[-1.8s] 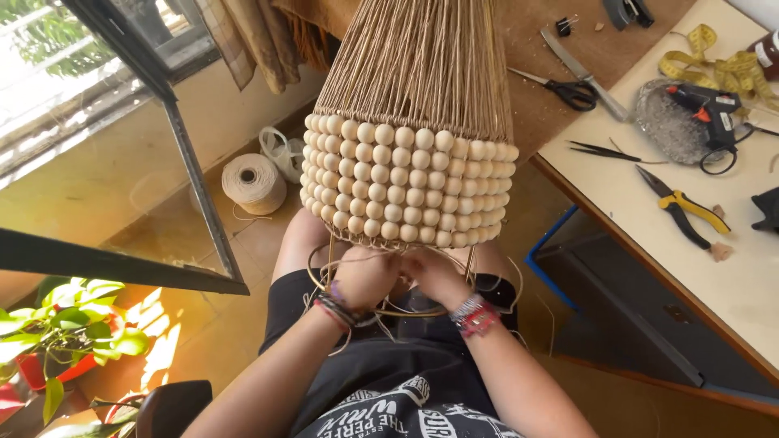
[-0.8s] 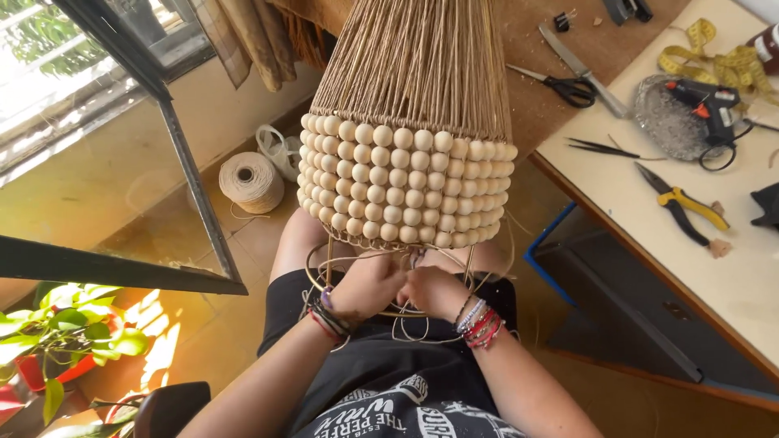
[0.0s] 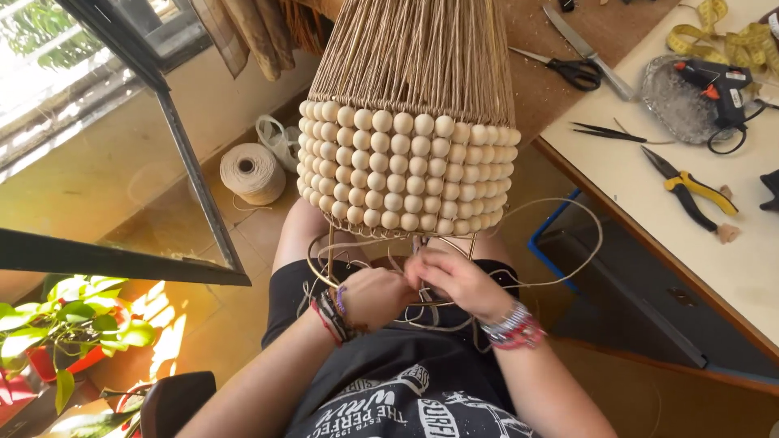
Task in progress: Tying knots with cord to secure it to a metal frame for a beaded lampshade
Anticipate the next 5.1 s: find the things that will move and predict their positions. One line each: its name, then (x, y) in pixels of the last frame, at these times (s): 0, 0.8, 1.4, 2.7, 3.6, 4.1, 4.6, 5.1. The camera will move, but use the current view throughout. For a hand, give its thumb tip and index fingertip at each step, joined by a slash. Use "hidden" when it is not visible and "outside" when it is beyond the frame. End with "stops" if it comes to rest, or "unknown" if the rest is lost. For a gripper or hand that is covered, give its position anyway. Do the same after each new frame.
beige cord: (414, 280) (508, 301) (491, 290) (424, 258) (426, 290) (420, 279) (418, 283) (420, 287)
left hand: (411, 300)/(400, 301) (458, 288)/(454, 269) (489, 331)/(479, 322) (398, 266)/(390, 270) (421, 292)/(412, 295) (417, 297)/(409, 295) (417, 293)/(404, 303) (423, 282)/(418, 287)
right hand: (413, 263)/(400, 284) (606, 366)/(627, 364) (481, 315)/(470, 302) (435, 274)/(428, 248) (408, 258)/(406, 271) (421, 250)/(406, 250) (424, 249)/(414, 255) (427, 272)/(411, 272)

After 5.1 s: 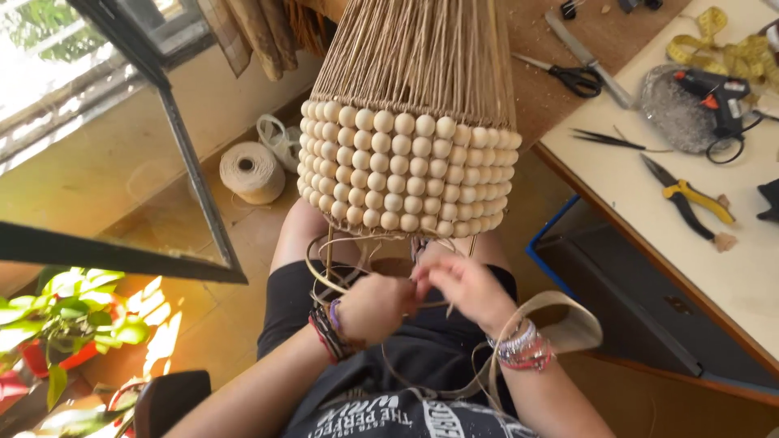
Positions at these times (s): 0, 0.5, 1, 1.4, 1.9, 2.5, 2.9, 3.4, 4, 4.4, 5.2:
beige cord: (420, 290) (436, 305) (429, 279) (491, 276) (425, 302) (421, 289) (406, 309) (421, 303) (413, 262) (390, 273) (405, 331)
left hand: (423, 285)/(418, 290) (428, 251)/(419, 271) (405, 291)/(394, 292) (417, 294)/(406, 300) (419, 301)/(414, 326) (414, 252)/(409, 267) (401, 271)/(388, 279) (413, 268)/(406, 271) (413, 266)/(400, 277) (373, 306)/(359, 335) (330, 321)/(327, 323)
right hand: (428, 274)/(412, 274) (419, 269)/(427, 284) (430, 263)/(436, 253) (554, 273)/(532, 243) (416, 257)/(400, 263) (422, 271)/(414, 271) (387, 249)/(384, 253) (407, 245)/(403, 252) (412, 249)/(412, 264) (409, 262)/(404, 246) (509, 306)/(491, 315)

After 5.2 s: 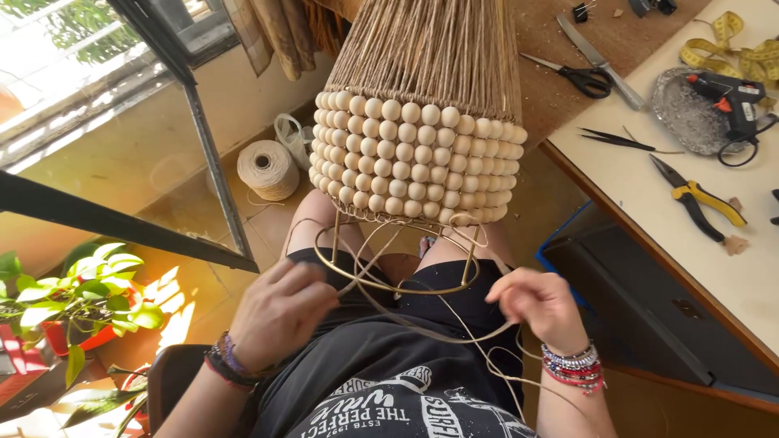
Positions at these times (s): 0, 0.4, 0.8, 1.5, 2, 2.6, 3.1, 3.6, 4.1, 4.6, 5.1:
beige cord: (408, 310) (435, 284) (440, 288) (421, 291) (448, 281) (438, 275) (429, 254) (425, 252) (416, 276) (441, 267) (417, 259)
left hand: (336, 297)/(333, 299) (398, 259)/(395, 257) (406, 261)/(416, 226) (371, 288)/(371, 289) (385, 297)/(393, 308) (407, 272)/(414, 234) (417, 286)/(423, 227) (425, 256)/(423, 238) (440, 227)/(431, 234) (439, 279)/(428, 280) (409, 268)/(407, 285)
right hand: (510, 291)/(492, 301) (470, 303)/(458, 272) (465, 291)/(452, 277) (476, 267)/(463, 277) (492, 254)/(478, 261) (470, 263)/(455, 264) (442, 254)/(418, 238) (430, 230)/(429, 251) (432, 221)/(435, 256) (450, 276)/(449, 276) (416, 272)/(408, 271)

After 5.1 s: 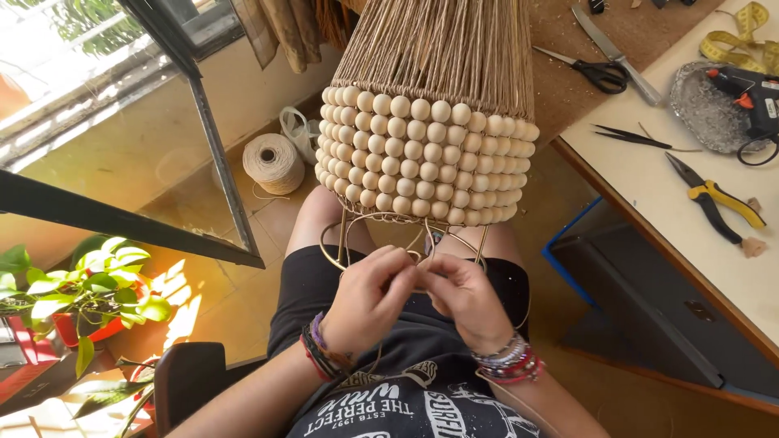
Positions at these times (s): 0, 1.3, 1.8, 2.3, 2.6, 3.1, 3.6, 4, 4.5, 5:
beige cord: (422, 258) (369, 288) (399, 277) (392, 285) (396, 286) (403, 288) (402, 296) (398, 300) (397, 285) (371, 272)
left hand: (414, 267)/(411, 285) (333, 316)/(299, 340) (381, 273)/(378, 240) (332, 240)/(339, 268) (384, 255)/(378, 252) (398, 287)/(370, 305) (387, 289)/(410, 287) (365, 292)/(385, 311) (379, 260)/(370, 292) (315, 312)/(315, 303)
right hand: (421, 271)/(413, 269) (396, 293)/(383, 262) (440, 276)/(428, 299) (435, 271)/(428, 272) (450, 262)/(441, 274) (421, 287)/(438, 294) (461, 261)/(458, 267) (414, 308)/(395, 291) (451, 261)/(427, 271) (421, 251)/(418, 235)

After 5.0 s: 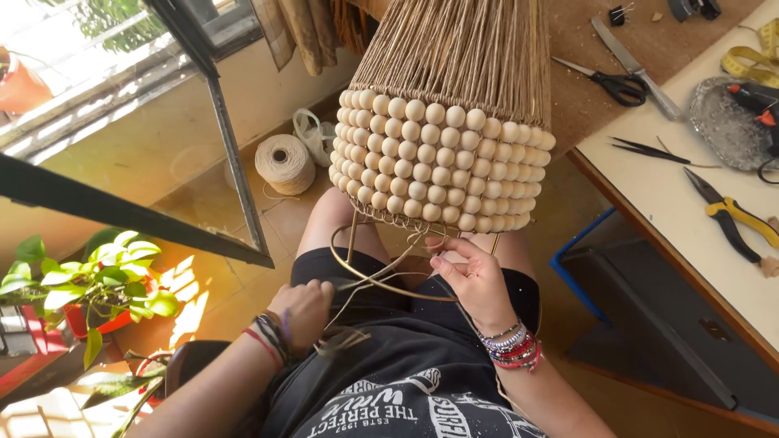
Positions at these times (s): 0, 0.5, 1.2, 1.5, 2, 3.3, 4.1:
beige cord: (380, 275) (398, 267) (436, 253) (429, 258) (423, 264) (439, 244) (442, 262)
left hand: (322, 313)/(323, 305) (374, 238)/(344, 229) (437, 260)/(437, 228) (432, 272)/(418, 243) (403, 292)/(400, 298) (429, 263)/(434, 258) (437, 295)/(444, 296)
right hand: (431, 255)/(429, 239) (444, 252)/(438, 256) (440, 264)/(438, 255) (451, 260)/(443, 263) (448, 249)/(442, 239) (444, 240)/(442, 239) (448, 229)/(462, 259)

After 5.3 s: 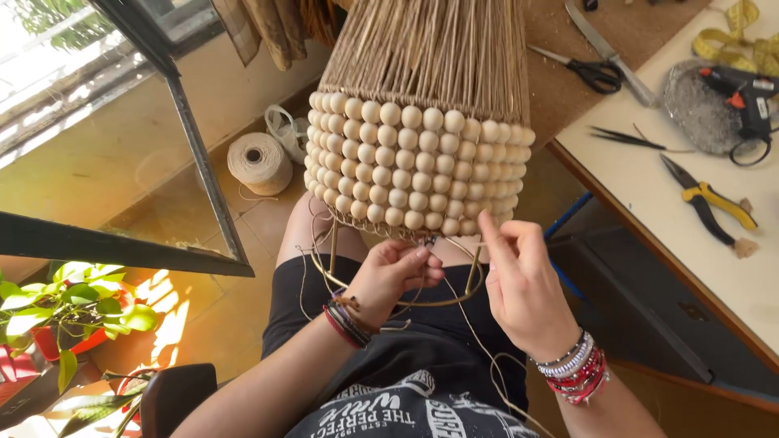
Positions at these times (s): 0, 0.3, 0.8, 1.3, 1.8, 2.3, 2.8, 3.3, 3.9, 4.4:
beige cord: (438, 270) (444, 265) (441, 255) (430, 257) (430, 277) (452, 292) (441, 293) (452, 287) (439, 264) (449, 276)
left hand: (427, 248)/(426, 249) (428, 250)/(429, 249) (424, 251)/(431, 261) (417, 259)/(430, 252) (429, 318)/(468, 296) (427, 297)/(437, 292) (443, 294)/(446, 298) (426, 282)/(419, 291) (449, 255)/(428, 268) (455, 251)/(456, 256)
right hand: (500, 257)/(479, 215) (470, 245)/(461, 242) (468, 238)/(461, 245) (434, 249)/(432, 247) (455, 311)/(454, 314) (510, 329)/(516, 336) (430, 258)/(426, 273) (458, 266)/(448, 281) (437, 253)/(433, 249) (459, 302)/(468, 320)

